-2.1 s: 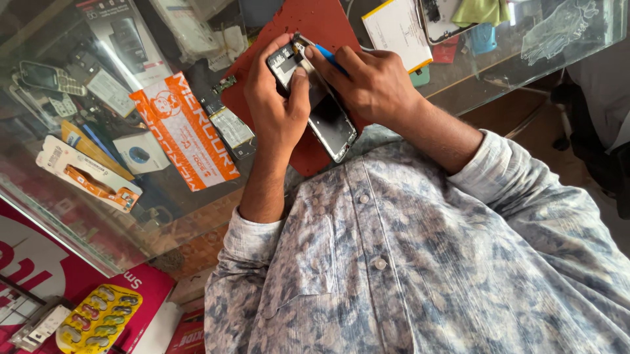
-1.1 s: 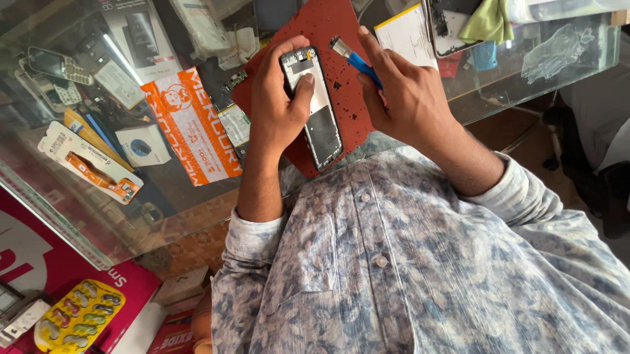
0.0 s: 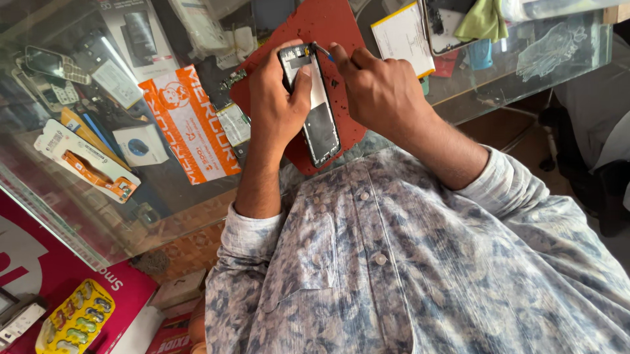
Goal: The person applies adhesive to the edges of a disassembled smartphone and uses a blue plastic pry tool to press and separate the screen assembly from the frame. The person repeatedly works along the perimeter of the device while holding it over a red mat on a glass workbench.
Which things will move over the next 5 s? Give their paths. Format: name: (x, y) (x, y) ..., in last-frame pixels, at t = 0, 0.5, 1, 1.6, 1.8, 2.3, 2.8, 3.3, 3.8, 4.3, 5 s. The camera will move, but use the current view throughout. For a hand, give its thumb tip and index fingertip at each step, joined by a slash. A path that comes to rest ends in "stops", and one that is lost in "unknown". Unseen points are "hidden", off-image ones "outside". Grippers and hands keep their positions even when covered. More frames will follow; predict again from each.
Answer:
disassembled smartphone frame: (309, 104) (309, 104) (307, 105) (308, 101) (308, 98) (311, 101) (307, 91) (309, 93) (310, 95) (310, 91) (316, 95)
blue-handled pry tool: (334, 61) (339, 62) (340, 61) (350, 84) (346, 86) (346, 78) (364, 133) (363, 125) (358, 105) (362, 94) (336, 53)
left hand: (305, 69)/(299, 46) (304, 69)/(301, 45) (303, 69)/(301, 46) (302, 66)/(298, 43) (303, 63)/(299, 40) (304, 62)/(301, 42) (300, 55)/(295, 36) (301, 57)/(294, 36) (302, 60)/(298, 38) (300, 59)/(293, 36) (305, 64)/(295, 39)
right hand: (356, 82)/(337, 44) (350, 77)/(331, 39) (348, 87)/(331, 43) (359, 99)/(338, 58) (349, 94)/(336, 50) (352, 99)/(339, 59) (364, 136)/(349, 96) (363, 129)/(349, 91) (361, 122)/(348, 85) (378, 119)/(357, 85) (334, 80)/(325, 30)

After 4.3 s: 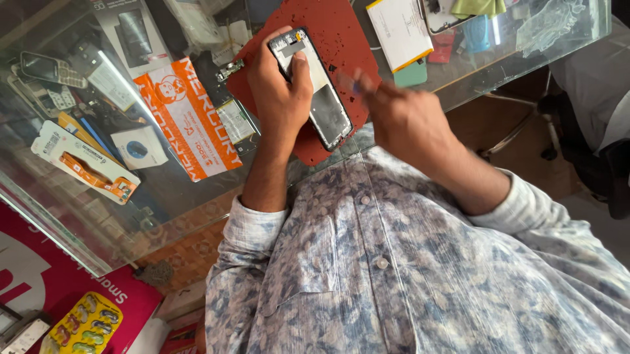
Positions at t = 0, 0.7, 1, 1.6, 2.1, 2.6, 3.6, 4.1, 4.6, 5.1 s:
disassembled smartphone frame: (310, 88) (315, 91) (317, 92) (316, 94) (317, 93) (316, 92) (297, 75) (308, 84) (297, 76) (292, 69)
blue-handled pry tool: (362, 89) (335, 49) (339, 50) (342, 59) (347, 64) (379, 133) (390, 120) (386, 114) (383, 108) (374, 104)
left hand: (298, 56)/(291, 33) (303, 61)/(293, 36) (305, 61)/(295, 37) (304, 60)/(296, 37) (306, 61)/(297, 38) (302, 57)/(294, 34) (279, 55)/(260, 26) (302, 75)/(259, 48) (288, 59)/(245, 27) (285, 56)/(248, 18)
right hand: (379, 114)/(357, 80) (333, 76)/(323, 25) (344, 77)/(326, 31) (347, 82)/(326, 39) (360, 94)/(335, 49) (376, 132)/(349, 91) (397, 140)/(378, 101) (386, 126)/(367, 86) (383, 123)/(360, 84) (377, 118)/(357, 82)

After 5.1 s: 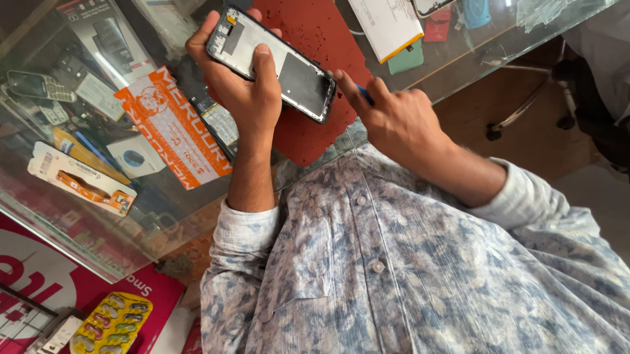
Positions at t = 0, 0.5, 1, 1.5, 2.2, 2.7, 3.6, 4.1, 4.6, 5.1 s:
disassembled smartphone frame: (272, 65) (274, 67) (292, 107) (294, 110) (268, 69) (271, 74) (270, 78) (275, 81) stops
blue-handled pry tool: (363, 93) (372, 103) (375, 101) (370, 107) (358, 94) (351, 96) (284, 38) (283, 34) stops
left hand: (262, 51)/(217, 15) (262, 48)/(217, 15) (295, 100)/(250, 90) (297, 99)/(262, 98) (267, 61)/(219, 12) (268, 61)/(225, 12) (268, 64)/(229, 14) (268, 68)/(231, 15) (269, 69)/(234, 14) (271, 70)/(237, 17)
right hand: (368, 107)/(343, 71) (378, 110)/(349, 73) (382, 122)/(358, 77) (377, 127)/(357, 79) (366, 111)/(337, 73) (349, 101)/(310, 62) (304, 65)/(260, 23) (290, 55)/(257, 17) (294, 56)/(251, 17) (286, 54)/(247, 18)

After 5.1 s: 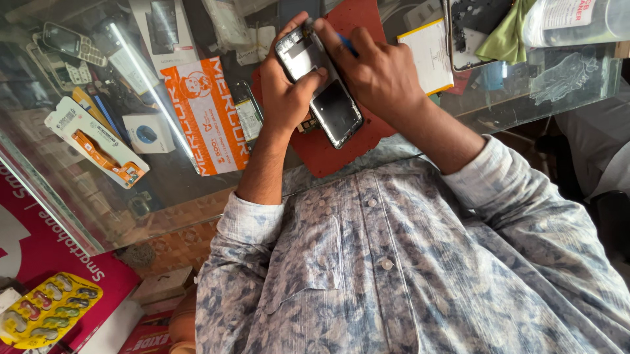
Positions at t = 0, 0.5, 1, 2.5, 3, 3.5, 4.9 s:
blue-handled pry tool: (345, 42) (344, 46) (342, 47) (340, 47) (346, 47) (332, 56) (379, 116)
right hand: (337, 63)/(318, 22) (335, 64)/(318, 24) (350, 71)/(325, 24) (338, 65)/(317, 26) (345, 69)/(327, 23) (329, 73)/(303, 40) (375, 124)/(351, 78)

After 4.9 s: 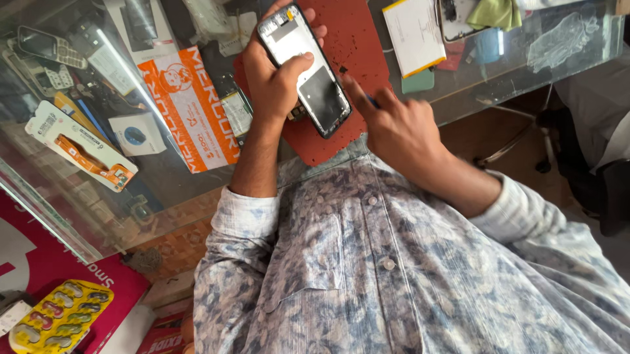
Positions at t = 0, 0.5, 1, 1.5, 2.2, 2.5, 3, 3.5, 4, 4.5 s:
blue-handled pry tool: (371, 100) (353, 81) (341, 59) (353, 66) (360, 76) (355, 72) (364, 88) (368, 103) (358, 83) (374, 66)
left hand: (304, 58)/(291, 2) (303, 50)/(297, 19) (303, 48)/(299, 22) (303, 47)/outside (298, 33)/outside (298, 34)/outside (302, 37)/(285, 0) (300, 38)/(283, 3) (300, 40)/(281, 10) (304, 43)/(289, 5)
right hand: (368, 109)/(338, 62) (360, 101)/(335, 56) (359, 94)/(331, 49) (358, 81)/(341, 39) (360, 85)/(333, 51) (356, 85)/(332, 50) (368, 98)/(339, 59) (371, 121)/(347, 79) (365, 105)/(342, 63) (385, 81)/(361, 54)

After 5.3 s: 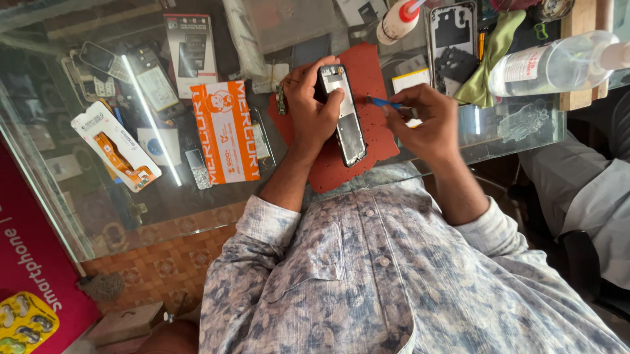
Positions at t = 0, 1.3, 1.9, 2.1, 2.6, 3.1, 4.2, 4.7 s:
blue-handled pry tool: (384, 103) (380, 86) (388, 100) (385, 99) (399, 142) (386, 129) (373, 92) (374, 109)
right hand: (388, 110)/(393, 101) (366, 83)/(370, 90) (370, 105)/(373, 108) (371, 99)/(366, 96) (378, 133)/(371, 126) (370, 114)/(363, 98) (365, 90)/(356, 74) (358, 99)/(352, 85)

